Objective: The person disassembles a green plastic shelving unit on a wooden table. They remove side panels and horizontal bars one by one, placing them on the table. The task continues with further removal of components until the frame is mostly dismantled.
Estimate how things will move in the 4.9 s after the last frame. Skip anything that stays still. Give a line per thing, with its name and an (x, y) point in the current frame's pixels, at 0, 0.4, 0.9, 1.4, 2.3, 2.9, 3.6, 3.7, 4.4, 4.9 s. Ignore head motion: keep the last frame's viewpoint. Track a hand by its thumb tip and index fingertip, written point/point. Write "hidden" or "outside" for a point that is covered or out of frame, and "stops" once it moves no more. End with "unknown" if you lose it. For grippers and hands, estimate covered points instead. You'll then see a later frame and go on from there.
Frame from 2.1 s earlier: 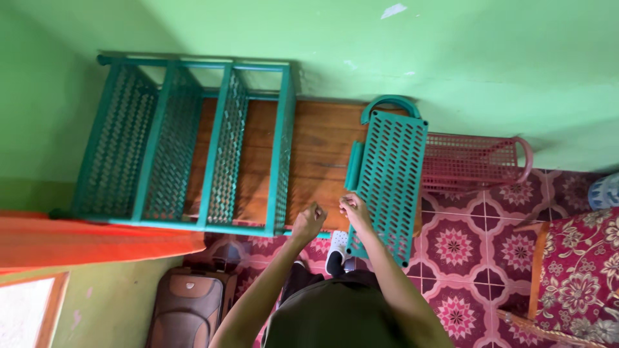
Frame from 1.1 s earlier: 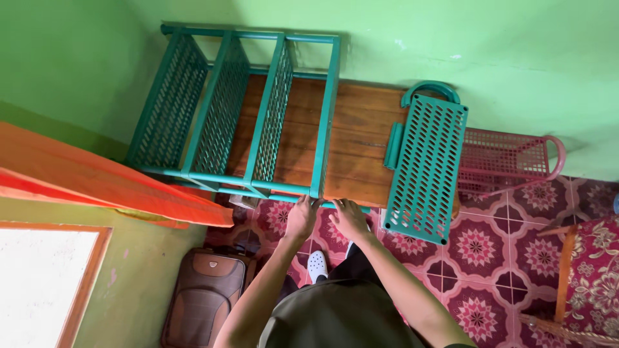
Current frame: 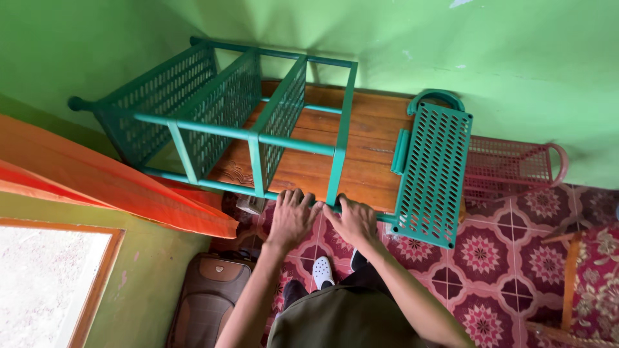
green plastic shelving unit: (237, 121) (231, 104) (237, 56) (256, 20) (256, 18) (258, 18) (253, 30) stops
short green plastic tube: (366, 215) (379, 183) (403, 126) (424, 56) (431, 71) (431, 65) (430, 81) (431, 89) (414, 137) (394, 137)
left hand: (322, 204)/(309, 197) (330, 184)/(325, 163) (350, 119)/(332, 104) (381, 48)/(364, 24) (397, 48)/(364, 37) (403, 47)/(368, 35) (410, 69)/(383, 44) (422, 101)/(401, 75) (407, 163)/(397, 152) (399, 156)/(390, 137)
right hand: (325, 207)/(339, 203) (345, 185)/(360, 176) (361, 126)/(383, 120) (385, 56)/(405, 48) (395, 76)/(403, 60) (401, 61)/(410, 52) (424, 77)/(419, 89) (431, 83)/(421, 94) (402, 154)/(408, 151) (396, 143)/(406, 138)

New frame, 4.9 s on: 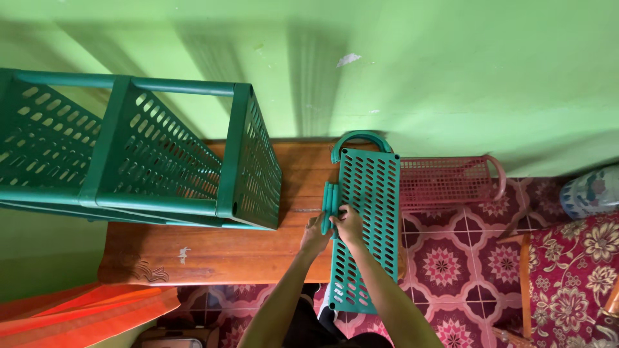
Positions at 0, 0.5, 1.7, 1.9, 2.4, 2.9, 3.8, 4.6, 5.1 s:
green plastic shelving unit: (116, 150) (116, 150) (116, 150) (116, 150) (122, 146) (120, 147) (112, 151) (98, 151) (85, 150)
left hand: (334, 230)/(322, 208) (326, 228)/(317, 209) (254, 244)/(246, 244) (237, 240)/(207, 234) (247, 201)/(227, 180) (260, 208)/(237, 185) (263, 216)/(225, 207) (265, 218)/(218, 217) (239, 139)/(233, 128)
right hand: (329, 216)/(339, 208) (331, 219)/(340, 213) (293, 230)/(295, 224) (271, 237)/(288, 196) (250, 195)/(242, 177) (260, 193)/(254, 183) (265, 201)/(257, 184) (264, 201)/(258, 189) (254, 164)/(259, 125)

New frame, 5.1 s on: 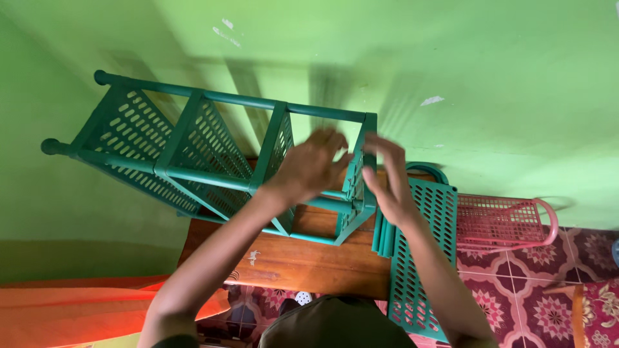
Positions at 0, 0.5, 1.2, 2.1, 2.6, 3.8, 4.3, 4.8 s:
green plastic shelving unit: (230, 157) (230, 152) (235, 195) (243, 236) (244, 244) (246, 226) (243, 228) (241, 228)
left hand: (351, 157)/(342, 148) (348, 135)/(348, 109) (357, 172)/(357, 156) (290, 257)/(268, 246) (283, 264)/(270, 247) (280, 318)/(272, 290) (271, 318)/(269, 297) (297, 324)/(283, 298)
right hand: (359, 179)/(364, 147) (360, 171)/(376, 134) (366, 232)/(391, 184) (358, 279)/(382, 246) (357, 286)/(374, 256) (342, 305)/(345, 294) (335, 306)/(342, 303) (326, 317)/(340, 287)

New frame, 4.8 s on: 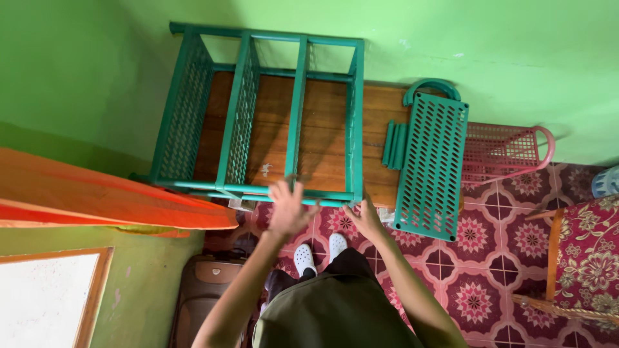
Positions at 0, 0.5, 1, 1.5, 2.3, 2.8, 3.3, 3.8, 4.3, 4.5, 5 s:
green plastic shelving unit: (263, 120) (264, 121) (257, 117) (257, 118) (261, 120) (275, 127) (281, 125) (275, 116) (275, 110) stops
left hand: (319, 202)/(305, 180) (352, 204)/(339, 194) (347, 204)/(327, 201) (348, 195)/(330, 177) (293, 144)/(281, 134) (306, 155)/(299, 145) (313, 158)/(298, 142) (310, 157)/(303, 146) (313, 153)/(306, 150) (313, 152)/(307, 154) (316, 155)/(309, 156)
right hand: (342, 206)/(356, 181) (347, 205)/(345, 185) (347, 202)/(351, 185) (344, 200)/(347, 189) (354, 157)/(372, 142) (355, 182)/(361, 173) (362, 183)/(375, 163) (362, 183)/(369, 168) (366, 174)/(379, 153) (366, 173)/(379, 152) (367, 164)/(386, 147)

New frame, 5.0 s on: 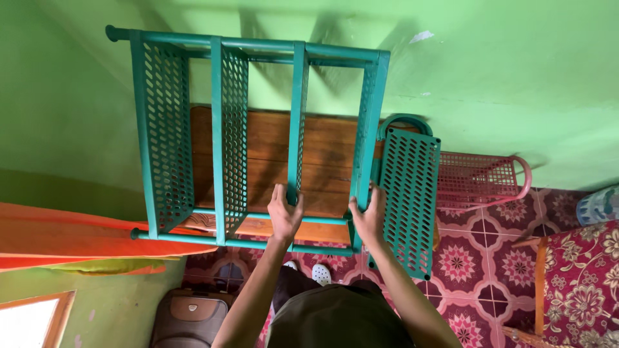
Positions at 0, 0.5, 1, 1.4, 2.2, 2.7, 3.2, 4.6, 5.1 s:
green plastic shelving unit: (259, 143) (262, 144) (267, 136) (264, 127) (263, 123) (269, 123) (273, 117) (256, 110) (262, 107)
left hand: (299, 191)/(291, 192) (302, 192)/(291, 191) (303, 180)/(294, 167) (304, 174)/(299, 174) (301, 178)/(292, 168) (304, 183)/(299, 175) (309, 189)/(304, 182) (329, 195)/(291, 172) (392, 176)/(375, 148)
right hand: (353, 197)/(370, 180) (360, 169)/(364, 166) (365, 179)/(376, 164) (363, 179)/(376, 165) (360, 184)/(370, 176) (356, 196)/(360, 196) (360, 199)/(362, 197) (364, 195)/(388, 173) (382, 174)/(388, 143)

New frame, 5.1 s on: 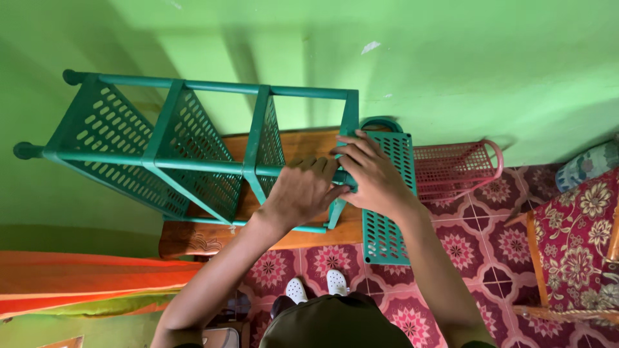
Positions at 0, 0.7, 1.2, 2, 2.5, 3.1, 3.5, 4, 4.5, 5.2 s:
left hand: (347, 191)/(329, 167) (346, 193)/(311, 186) (348, 194)/(298, 200) (340, 165)/(321, 161) (333, 117)/(332, 83) (342, 102)/(340, 83) (343, 107)/(333, 95) (343, 111)/(333, 96) (344, 112)/(334, 97) (267, 123)/(232, 116)
right hand: (341, 189)/(339, 161) (335, 191)/(341, 177) (343, 181)/(344, 171) (349, 167)/(345, 132) (344, 115)/(344, 96) (341, 100)/(338, 102) (342, 98)/(338, 102) (350, 96)/(336, 105) (351, 96)/(337, 106) (349, 99)/(342, 99)

